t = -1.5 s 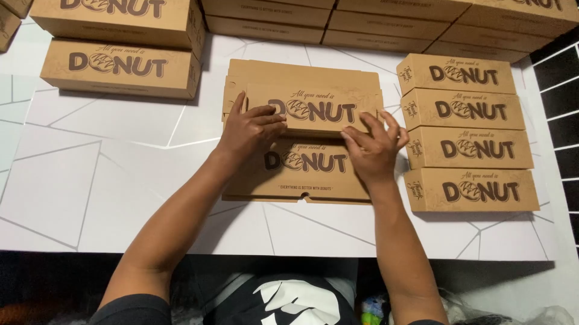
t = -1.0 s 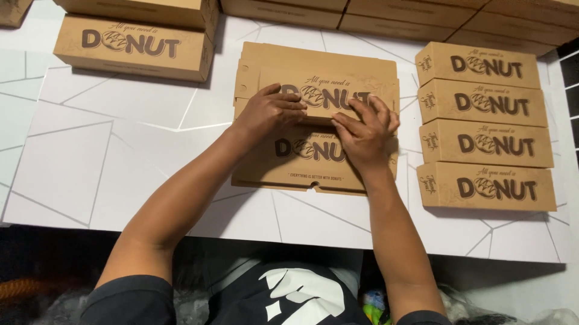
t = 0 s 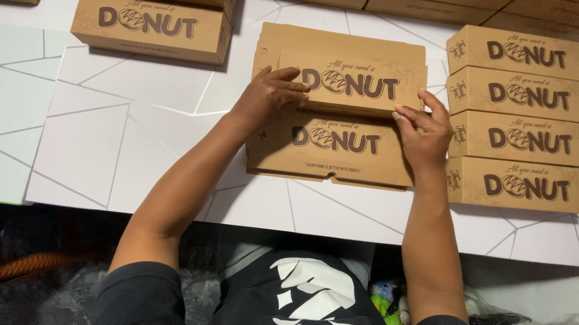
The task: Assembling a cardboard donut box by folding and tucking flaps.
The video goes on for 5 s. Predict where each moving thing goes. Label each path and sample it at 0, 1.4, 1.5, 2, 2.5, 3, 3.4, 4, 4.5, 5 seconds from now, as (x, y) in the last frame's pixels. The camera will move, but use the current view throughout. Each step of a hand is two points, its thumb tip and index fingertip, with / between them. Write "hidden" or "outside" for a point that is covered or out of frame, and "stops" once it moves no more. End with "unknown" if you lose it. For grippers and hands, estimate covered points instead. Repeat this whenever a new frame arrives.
assembled cardboard donut box: (349, 85) (349, 80) (349, 80) (367, 81) (396, 67) (534, 32) (555, 40) (551, 42) stops
left hand: (300, 100)/(305, 100) (289, 104)/(277, 68) (291, 105)/(279, 67) (292, 110)/(294, 76) (302, 108)/(298, 82) (285, 92)/(285, 92) stops
right hand: (396, 116)/(400, 110) (415, 105)/(421, 99) (414, 104)/(421, 97) (398, 98)/(426, 107) (410, 87)/(424, 89) (552, 44)/(551, 69) (578, 46)/(569, 68) (577, 45)/(569, 69) (577, 46)/(573, 68) (572, 46)/(574, 70)

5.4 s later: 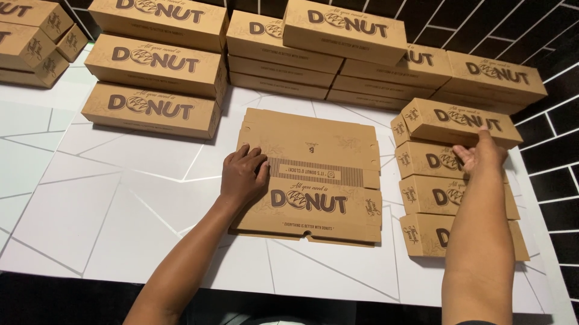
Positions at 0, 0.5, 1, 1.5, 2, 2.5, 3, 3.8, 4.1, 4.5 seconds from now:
flat cardboard donut box blank: (309, 172) (309, 172) (316, 174) (315, 173) (314, 173) (315, 172) (313, 172) (328, 170) (336, 156) (357, 107)
left hand: (265, 164)/(265, 159) (265, 164)/(265, 161) (257, 223)/(257, 192) (252, 236)/(253, 205) (251, 233)/(252, 209) (252, 229)/(254, 208) (241, 223)/(249, 207) (255, 192)/(257, 178) (258, 161)/(261, 155) (248, 66)/(240, 57)
right hand: (481, 128)/(483, 142) (443, 145)/(457, 138) (347, 234)/(357, 203) (348, 248)/(352, 211) (350, 246)/(352, 214) (352, 238)/(350, 216) (356, 234)/(356, 215) (379, 219)/(385, 195) (383, 186)/(384, 175) (442, 111)/(461, 105)

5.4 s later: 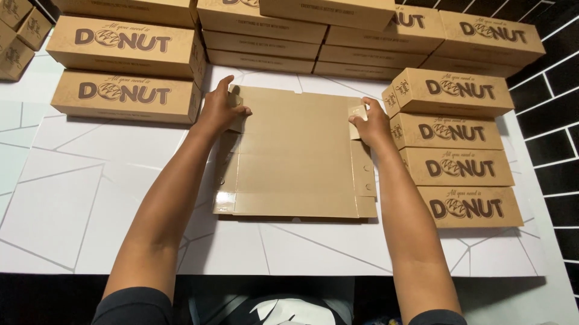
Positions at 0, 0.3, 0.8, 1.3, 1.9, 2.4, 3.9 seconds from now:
left hand: (249, 112)/(230, 78) (248, 113)/(238, 86) (256, 123)/(268, 92) (261, 116)/(277, 87) (284, 123)/(285, 114) (290, 126)/(297, 110) (261, 122)/(266, 106)
right hand: (351, 119)/(366, 101) (351, 123)/(362, 107) (349, 126)/(342, 116) (352, 123)/(345, 120) (352, 124)/(346, 113) (306, 125)/(304, 109) (317, 126)/(324, 111)

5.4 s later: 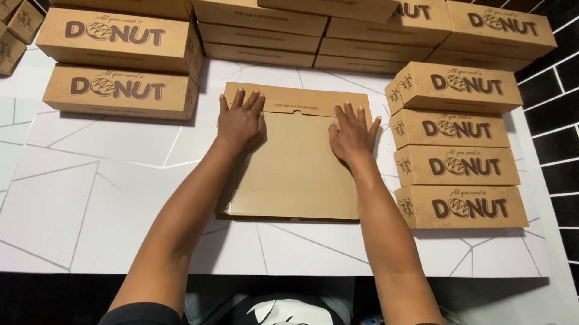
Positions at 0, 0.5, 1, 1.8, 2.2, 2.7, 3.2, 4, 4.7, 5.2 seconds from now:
left hand: (258, 115)/(263, 99) (286, 119)/(291, 103) (275, 120)/(280, 102) (285, 120)/(293, 105) (264, 115)/(272, 102) (291, 120)/(297, 105) (266, 117)/(272, 101) (273, 117)/(277, 101) (259, 118)/(265, 102) (268, 117)/(281, 103)
right hand: (334, 125)/(337, 108) (307, 123)/(309, 105) (320, 124)/(323, 106) (308, 124)/(308, 105) (329, 122)/(328, 106) (302, 120)/(300, 104) (326, 121)/(326, 105) (320, 123)/(321, 105) (331, 123)/(330, 108) (326, 123)/(320, 107)

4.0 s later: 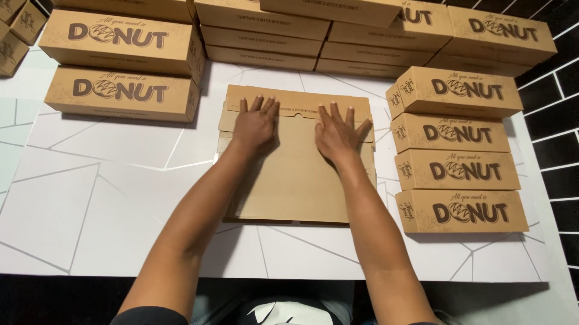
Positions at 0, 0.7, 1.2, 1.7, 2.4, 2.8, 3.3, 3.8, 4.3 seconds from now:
left hand: (274, 119)/(278, 104) (260, 120)/(266, 104) (269, 119)/(282, 105) (278, 128)/(290, 106) (265, 109)/(260, 107) (266, 108)/(262, 99) (260, 111)/(263, 104) (266, 117)/(267, 118) (268, 161)/(273, 161)
right hand: (321, 126)/(322, 108) (332, 126)/(331, 111) (327, 126)/(321, 110) (305, 126)/(302, 108) (333, 128)/(331, 114) (333, 126)/(334, 113) (344, 123)/(346, 104) (354, 126)/(348, 120) (348, 170)/(331, 155)

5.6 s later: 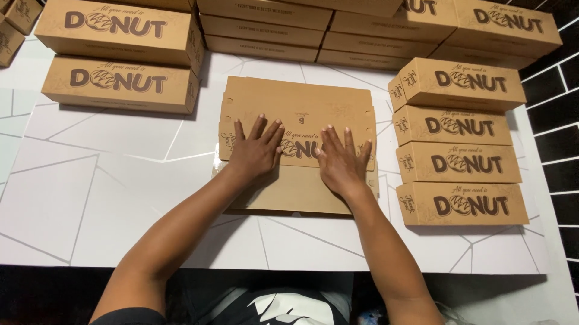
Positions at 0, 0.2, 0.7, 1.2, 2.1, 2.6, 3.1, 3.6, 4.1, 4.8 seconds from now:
left hand: (279, 147)/(282, 129) (295, 149)/(300, 131) (286, 147)/(291, 130) (281, 149)/(285, 131) (302, 161)/(299, 134) (264, 154)/(254, 126) (254, 153)/(240, 123) (298, 160)/(297, 129) (283, 161)/(276, 129) (272, 158)/(262, 125)
right hand: (318, 149)/(324, 132) (307, 147)/(308, 131) (326, 148)/(327, 132) (335, 150)/(336, 136) (309, 160)/(312, 134) (328, 164)/(341, 136) (333, 165)/(353, 135) (302, 166)/(311, 133) (323, 166)/(331, 135) (313, 168)/(326, 134)

